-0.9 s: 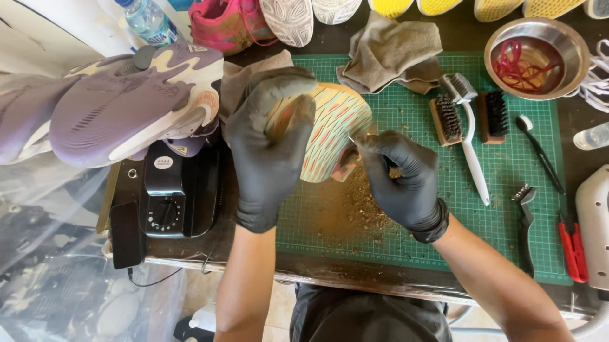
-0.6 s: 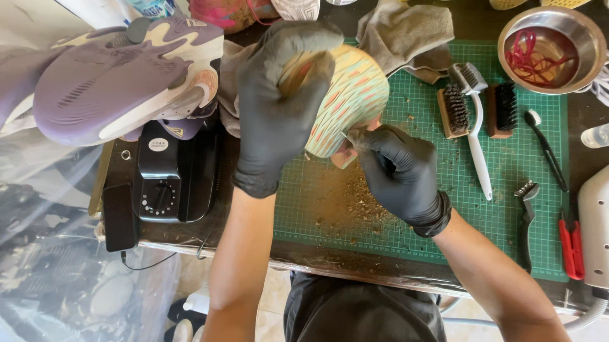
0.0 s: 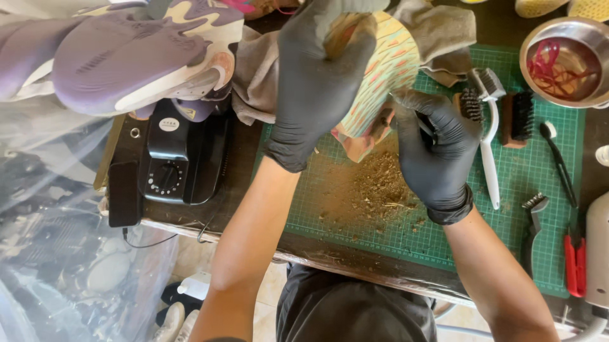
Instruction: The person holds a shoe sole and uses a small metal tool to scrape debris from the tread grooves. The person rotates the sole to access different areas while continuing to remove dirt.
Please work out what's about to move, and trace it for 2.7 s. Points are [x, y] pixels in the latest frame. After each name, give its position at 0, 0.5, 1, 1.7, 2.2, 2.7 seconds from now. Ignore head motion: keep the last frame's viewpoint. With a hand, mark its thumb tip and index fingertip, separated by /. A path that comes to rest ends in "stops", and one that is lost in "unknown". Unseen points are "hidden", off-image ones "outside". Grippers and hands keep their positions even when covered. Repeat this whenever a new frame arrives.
shoe with green and orange tread: [378, 74] [406, 76] [394, 74] [385, 74] stops
small metal pick: [392, 95] [400, 95] [384, 104] [375, 107] [377, 106] [363, 127]
left hand: [366, 22]/[352, 42] [392, 38]/[411, 21] [378, 26]/[382, 26] [367, 27]/[385, 10] [367, 26]/[375, 23] [364, 29]/[381, 14]
right hand: [397, 106]/[398, 95] [405, 109]/[407, 100] [385, 112]/[387, 116] [381, 117]/[376, 113] [385, 116]/[382, 112] [373, 134]/[369, 130]

